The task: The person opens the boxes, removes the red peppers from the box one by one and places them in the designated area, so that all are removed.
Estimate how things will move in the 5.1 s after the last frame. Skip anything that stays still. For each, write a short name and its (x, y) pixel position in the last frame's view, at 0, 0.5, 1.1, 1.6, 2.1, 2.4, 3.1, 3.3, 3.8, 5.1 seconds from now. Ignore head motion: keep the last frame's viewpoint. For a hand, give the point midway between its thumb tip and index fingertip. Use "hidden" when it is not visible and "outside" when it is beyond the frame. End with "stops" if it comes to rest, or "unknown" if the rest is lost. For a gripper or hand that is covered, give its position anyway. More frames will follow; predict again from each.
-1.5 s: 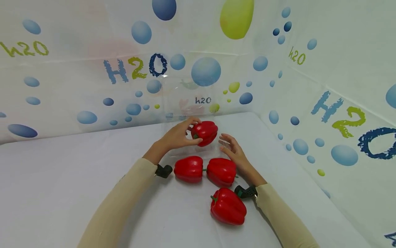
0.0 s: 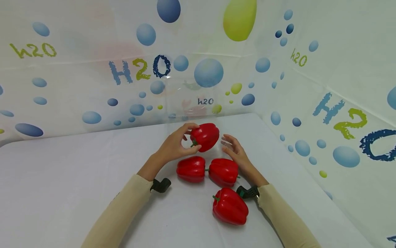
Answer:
red bell pepper: (205, 137) (206, 140) (207, 147) (209, 151) (207, 156) (207, 159) (207, 170) (207, 172) (205, 178) (199, 190)
left hand: (195, 138) (194, 143) (195, 150) (195, 155) (194, 160) (193, 163) (195, 172) (194, 175) (192, 182) (187, 193)

